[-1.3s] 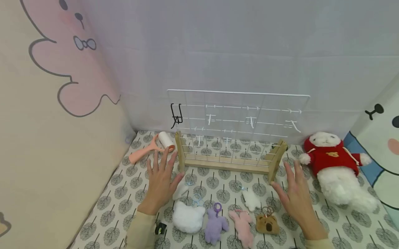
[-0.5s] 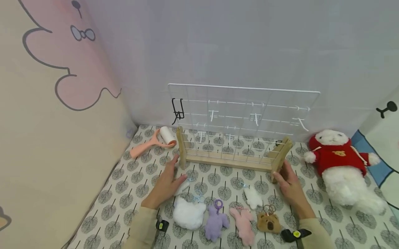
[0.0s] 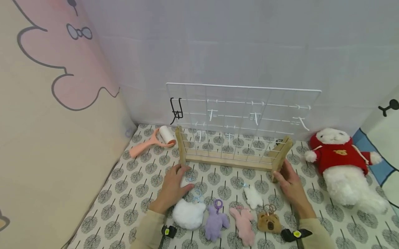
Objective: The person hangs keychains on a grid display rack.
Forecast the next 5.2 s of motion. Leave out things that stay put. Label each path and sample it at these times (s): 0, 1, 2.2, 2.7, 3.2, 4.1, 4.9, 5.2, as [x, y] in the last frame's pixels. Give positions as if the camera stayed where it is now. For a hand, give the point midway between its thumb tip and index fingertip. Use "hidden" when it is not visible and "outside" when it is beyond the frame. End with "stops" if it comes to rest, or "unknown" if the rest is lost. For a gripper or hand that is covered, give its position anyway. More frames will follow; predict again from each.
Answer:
small white plush keychain: [182, 185] [184, 181] [181, 186] [174, 159] [180, 139] [183, 132] stops
left hand: [191, 176] [192, 178] [183, 172] [170, 146] [166, 125] [174, 142] [196, 186] [197, 192]

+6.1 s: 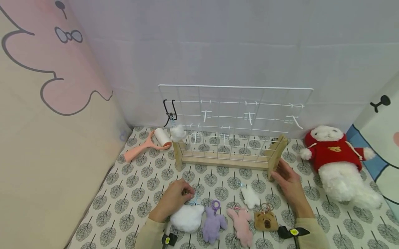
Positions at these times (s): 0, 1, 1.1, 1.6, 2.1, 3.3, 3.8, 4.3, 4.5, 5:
large white cat-head plush keychain: [187, 217] [187, 217] [187, 217] [188, 214] [192, 195] [197, 157] stops
left hand: [193, 196] [192, 198] [193, 196] [193, 188] [193, 178] [191, 144] [188, 152] [193, 175] [199, 181] [214, 201]

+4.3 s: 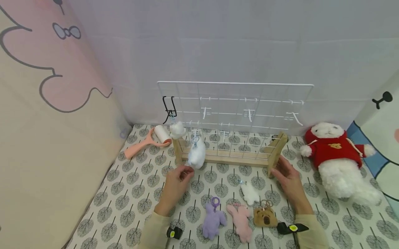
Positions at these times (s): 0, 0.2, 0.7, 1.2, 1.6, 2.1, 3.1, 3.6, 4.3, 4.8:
purple plush keychain: [213, 220] [213, 220] [213, 220] [213, 221] [214, 221] [214, 221] [216, 183] [211, 166] [206, 138] [205, 132]
left hand: [193, 172] [199, 179] [214, 198] [215, 201] [215, 201] [213, 198] [209, 181] [205, 161] [197, 129] [199, 120]

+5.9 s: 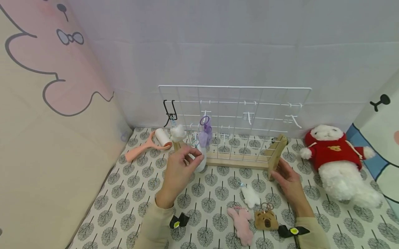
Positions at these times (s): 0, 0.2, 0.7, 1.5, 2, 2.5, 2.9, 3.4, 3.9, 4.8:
small white plush keychain: [251, 196] [251, 196] [251, 196] [251, 196] [251, 196] [250, 196] [250, 196] [239, 180] [225, 161] [223, 156]
left hand: [201, 157] [204, 161] [217, 176] [233, 190] [238, 184] [237, 180] [236, 183] [230, 171] [223, 148] [221, 145]

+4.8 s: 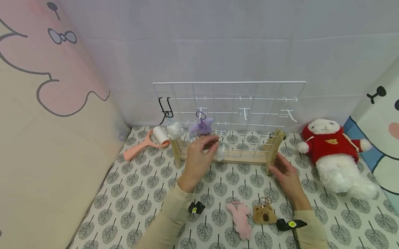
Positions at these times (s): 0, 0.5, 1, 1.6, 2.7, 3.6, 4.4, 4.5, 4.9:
pink plush keychain: [241, 219] [241, 219] [241, 219] [241, 219] [242, 220] [234, 182] [241, 148] [242, 148] [241, 138]
left hand: [218, 142] [220, 158] [232, 181] [234, 196] [233, 202] [235, 172] [242, 125] [243, 121] [243, 116]

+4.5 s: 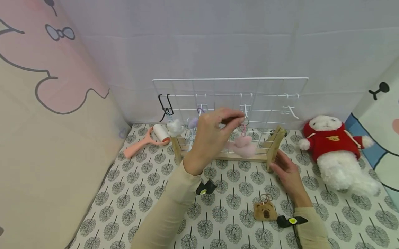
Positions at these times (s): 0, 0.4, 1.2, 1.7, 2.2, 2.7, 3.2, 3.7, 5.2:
pink plush keychain: [243, 145] [241, 136] [243, 139] stops
left hand: [243, 119] [244, 114] [234, 136] [236, 159] [256, 180] [268, 194] [267, 195] [266, 196] [268, 192]

